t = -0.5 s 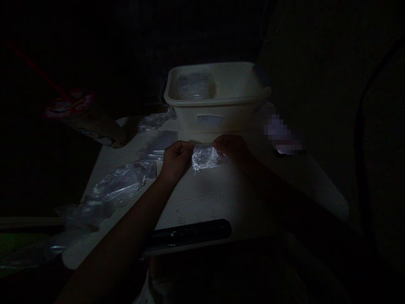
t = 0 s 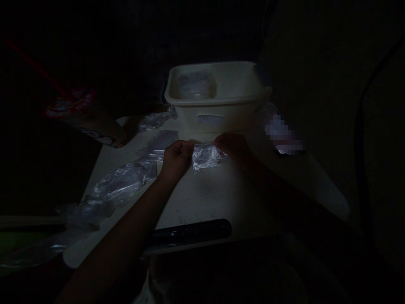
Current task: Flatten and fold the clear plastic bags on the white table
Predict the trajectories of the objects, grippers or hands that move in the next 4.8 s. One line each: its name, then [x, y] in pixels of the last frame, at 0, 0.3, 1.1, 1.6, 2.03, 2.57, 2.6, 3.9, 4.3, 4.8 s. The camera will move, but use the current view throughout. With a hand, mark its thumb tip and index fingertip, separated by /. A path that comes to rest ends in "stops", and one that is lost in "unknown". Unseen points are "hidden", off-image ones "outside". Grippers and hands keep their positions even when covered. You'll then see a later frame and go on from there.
small folded clear plastic bag: [206, 155] [207, 156] [207, 156] [206, 156] [206, 153] [205, 151] [205, 151] [205, 149] [206, 146] [204, 146]

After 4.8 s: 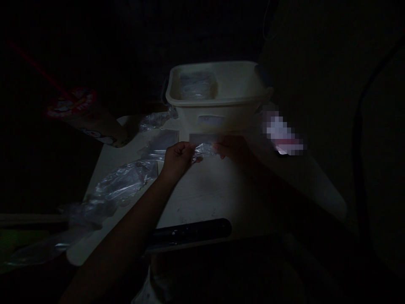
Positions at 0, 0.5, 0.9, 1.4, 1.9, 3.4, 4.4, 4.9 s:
small folded clear plastic bag: [205, 146] [205, 145] [204, 145] [204, 143] [204, 145] [207, 149] [193, 81] [193, 82]
right hand: [213, 145]/[220, 155] [212, 145]/[218, 155] [212, 148]/[215, 155] [211, 149]/[213, 152] [210, 148]/[214, 155] [217, 145]/[222, 153] [199, 68]/[205, 69] [213, 70]/[208, 76]

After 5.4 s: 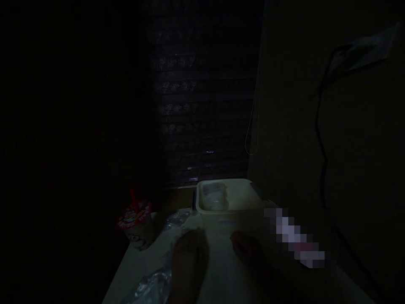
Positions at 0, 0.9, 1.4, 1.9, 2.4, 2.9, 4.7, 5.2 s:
large clear plastic bag: [197, 244] [218, 251] [219, 255] [220, 249] [218, 245] [217, 251] [219, 242] [221, 249]
left hand: [200, 248]/[202, 235] [209, 257]/[216, 248] [215, 254]/[218, 257] [211, 249]/[207, 244] [211, 248]/[205, 235] [202, 245]/[198, 243] [190, 236]/[195, 231] [180, 242]/[169, 225]
right hand: [234, 241]/[228, 242] [227, 251]/[220, 234] [221, 253]/[220, 258] [229, 243]/[226, 235] [233, 238]/[230, 227] [236, 247]/[230, 236] [245, 219]/[240, 213] unknown

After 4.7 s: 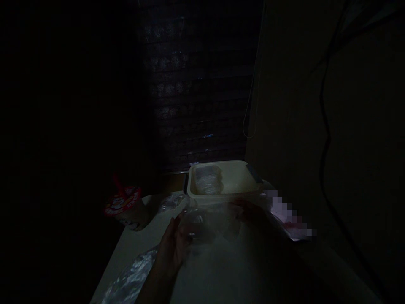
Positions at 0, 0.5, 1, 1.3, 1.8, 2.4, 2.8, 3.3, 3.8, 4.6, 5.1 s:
large clear plastic bag: [210, 223] [211, 230] [212, 239] [210, 246] [227, 255] [262, 258] [243, 256] [220, 243] [229, 262] [233, 289] [219, 303]
left hand: [180, 218]/[186, 213] [168, 224]/[159, 209] [207, 239]/[212, 236] [190, 235]/[195, 229] [184, 230]/[183, 228] [239, 274]/[224, 237] [202, 242]/[203, 247] [186, 218]/[188, 220] [184, 294]/[190, 280] outside/[216, 279] outside

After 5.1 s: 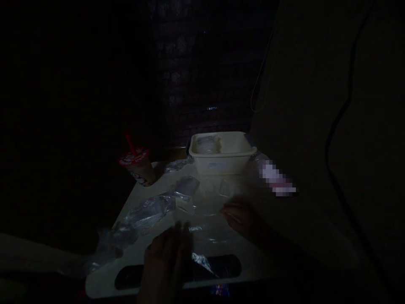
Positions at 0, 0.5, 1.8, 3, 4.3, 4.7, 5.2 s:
large clear plastic bag: [208, 225] [206, 224] [223, 236] [225, 237] [220, 231] stops
left hand: [183, 248]/[185, 228] [203, 284]/[209, 296] [203, 291]/[204, 294] [209, 300]/[203, 291] [202, 295]/[204, 282] [203, 291]/[208, 279] [207, 279]/[209, 267]
right hand: [226, 217]/[219, 218] [180, 212]/[179, 215] [202, 188]/[199, 202] [208, 206]/[211, 211] [199, 213]/[194, 212] [196, 208]/[192, 208] [207, 199]/[202, 197]

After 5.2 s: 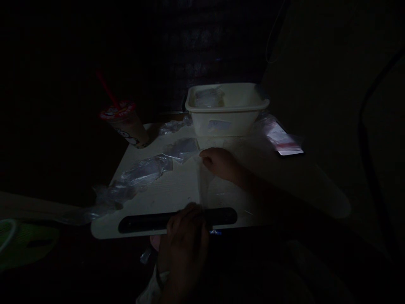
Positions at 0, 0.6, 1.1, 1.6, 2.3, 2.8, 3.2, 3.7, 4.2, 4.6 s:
left hand: [203, 226]/[206, 217] [197, 228]/[203, 221] [187, 221]/[192, 208] [204, 204]/[201, 183] [207, 225]/[206, 198] [207, 241]/[210, 210] [207, 240]/[210, 211] [192, 238]/[199, 211] [242, 237]/[247, 212] [242, 226]/[247, 213]
right hand: [205, 159]/[199, 159] [207, 169]/[200, 163] [200, 169]/[194, 163] [202, 169]/[196, 164] [190, 182]/[187, 160] [191, 173]/[191, 152] [196, 158]/[196, 144] [241, 146]/[242, 151] [244, 153]/[244, 156] [230, 160]/[228, 153]

